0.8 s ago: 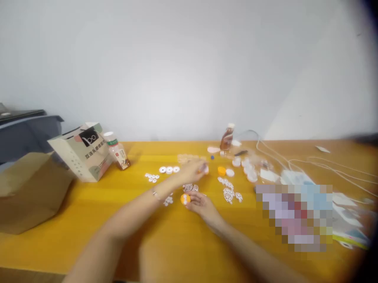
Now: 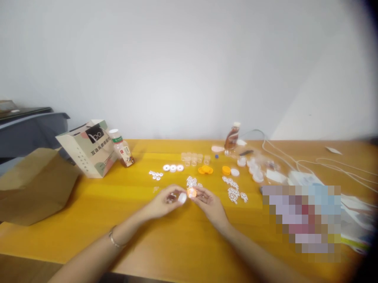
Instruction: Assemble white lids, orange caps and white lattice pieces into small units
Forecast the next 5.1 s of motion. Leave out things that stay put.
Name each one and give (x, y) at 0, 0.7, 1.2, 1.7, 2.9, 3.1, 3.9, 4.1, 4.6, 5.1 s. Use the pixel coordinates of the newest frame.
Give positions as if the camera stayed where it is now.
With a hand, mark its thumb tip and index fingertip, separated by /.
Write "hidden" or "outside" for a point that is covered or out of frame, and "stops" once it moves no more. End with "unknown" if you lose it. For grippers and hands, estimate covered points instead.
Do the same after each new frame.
orange cap: (192, 193) (190, 203) (190, 205) (188, 207) (187, 206) (188, 207) (190, 197) stops
round white lid: (182, 198) (179, 212) (179, 212) (179, 212) (179, 212) (179, 212) (179, 212) (181, 206) (185, 194) (188, 197)
left hand: (183, 203)/(187, 194) (188, 201)/(191, 199) (183, 203)/(186, 203) (184, 205)/(188, 204) (188, 202)/(186, 201) (187, 202)/(186, 203) (181, 216)/(181, 206) (181, 211)/(185, 205) (186, 200)/(187, 189) (187, 201)/(193, 194)
right hand: (192, 197)/(192, 188) (189, 203)/(189, 196) (189, 204)/(195, 195) (190, 205)/(191, 203) (188, 204)/(189, 206) (188, 206)/(189, 208) (191, 200)/(193, 194) (193, 198)/(192, 188) (192, 198)/(191, 190) (193, 200)/(191, 192)

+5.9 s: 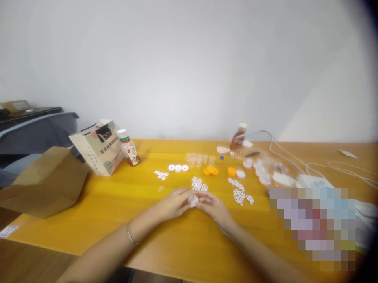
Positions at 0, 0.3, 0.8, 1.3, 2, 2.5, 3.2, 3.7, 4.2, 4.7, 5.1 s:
round white lid: (193, 201) (192, 207) (192, 210) stops
white lattice piece: hidden hidden hidden (233, 192) (223, 189) (199, 183) (196, 187) (196, 188) stops
white lattice piece: hidden hidden hidden hidden (206, 187) (192, 182) (193, 185) (194, 185) (194, 186) (193, 187) (192, 189)
left hand: (194, 206)/(200, 194) (192, 215)/(196, 207) (190, 217)/(195, 211) (196, 223)/(201, 207) (209, 198)/(209, 199) (189, 183)/(194, 183) (193, 186)/(195, 182) (192, 184)/(197, 182) (193, 186)/(195, 183) (192, 187)/(194, 182) (190, 187)/(195, 184)
right hand: (197, 202)/(196, 195) (199, 204)/(198, 197) (237, 200)/(243, 198) (235, 199)/(236, 198) (221, 189)/(227, 192) (197, 184)/(200, 182) (197, 188)/(195, 185) (197, 187)/(196, 186) (196, 189)/(195, 190) (195, 192)/(193, 189) (196, 194)/(193, 191)

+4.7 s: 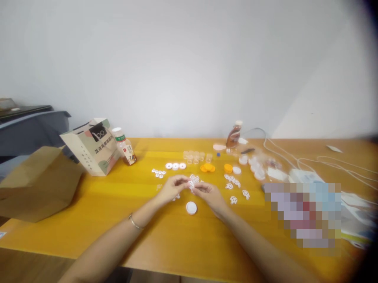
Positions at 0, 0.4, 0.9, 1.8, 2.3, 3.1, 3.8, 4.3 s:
white lattice piece: (193, 186) (192, 188) (193, 187) (194, 186) (206, 175) (199, 180) (194, 184) (195, 184)
right hand: (192, 189)/(191, 186) (193, 191)/(191, 188) (194, 190)/(192, 189) (194, 187)/(193, 190) (206, 177)/(207, 174) (200, 182)/(201, 178) (194, 187)/(195, 182) (195, 185)/(195, 182)

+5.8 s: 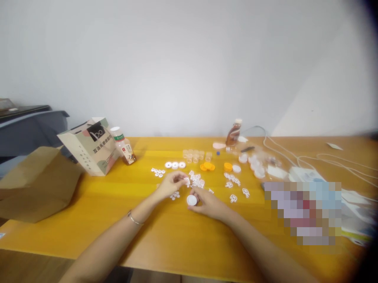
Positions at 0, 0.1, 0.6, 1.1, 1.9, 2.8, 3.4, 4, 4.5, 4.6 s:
round white lid: (192, 200) (192, 197) (192, 195) (192, 195) (193, 187) (194, 187) (192, 194) stops
white lattice piece: (188, 182) (190, 186) (192, 190) (192, 191) (192, 183) (193, 183) (192, 187) (193, 187) hidden hidden
white lattice piece: (187, 182) (189, 186) (191, 189) (191, 191) (191, 182) (192, 183) (190, 187) (191, 187) hidden hidden
clear plastic cover: (188, 160) (188, 160) (188, 160) (188, 160) (189, 159) (191, 180) (190, 185) stops
left hand: (188, 181)/(188, 178) (189, 185)/(191, 182) (191, 192)/(195, 192) (190, 192)/(194, 192) (193, 159)/(194, 156) (190, 182)/(190, 176) (188, 185)/(190, 179) (189, 184)/(192, 179) stops
right hand: (191, 207)/(192, 200) (191, 203)/(192, 196) (190, 201)/(191, 194) (190, 202)/(189, 193) (191, 190)/(191, 183) (191, 189)/(187, 179) (196, 188)/(189, 191) stops

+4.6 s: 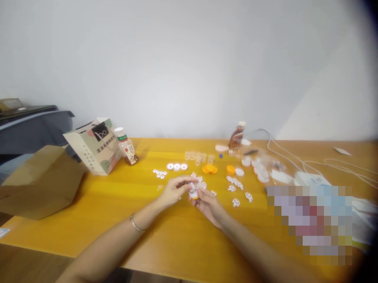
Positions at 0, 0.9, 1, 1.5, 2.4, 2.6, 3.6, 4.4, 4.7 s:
orange cap: (198, 197) (198, 193) (199, 194) (200, 190) (199, 189) (200, 187) (200, 189) stops
round white lid: (194, 195) (196, 190) stops
left hand: (193, 185)/(197, 181) (197, 191)/(196, 180) (199, 193)/(197, 181) (194, 189)/(196, 176) (190, 187)/(192, 176) stops
right hand: (198, 189)/(192, 191) (202, 187)/(200, 185) (201, 186)/(198, 186) (202, 183)/(197, 180) (197, 189)/(194, 181) (197, 190)/(196, 180) (196, 192)/(197, 182) stops

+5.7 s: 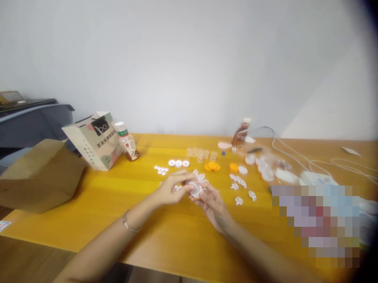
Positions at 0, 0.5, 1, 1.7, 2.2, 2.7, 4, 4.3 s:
orange cap: hidden hidden hidden (209, 160) (205, 166) (205, 163) (205, 165) (205, 166)
round white lid: (197, 192) (198, 188) (204, 171) (207, 157) (204, 162) stops
clear plastic cover: (193, 187) (195, 182) (203, 163) (204, 151) stops
left hand: (194, 186)/(199, 182) (198, 181)/(198, 174) (196, 156)/(199, 146) (203, 149)/(202, 146) (200, 147)/(205, 146) (204, 150)/(207, 146) (201, 154)/(204, 145) (202, 154)/(205, 145)
right hand: (201, 192)/(199, 187) (202, 187)/(200, 183) (209, 174)/(207, 170) (208, 159)/(212, 155) (212, 157)/(205, 155) (208, 159)/(208, 157) (211, 159)/(210, 157) (211, 158)/(207, 156)

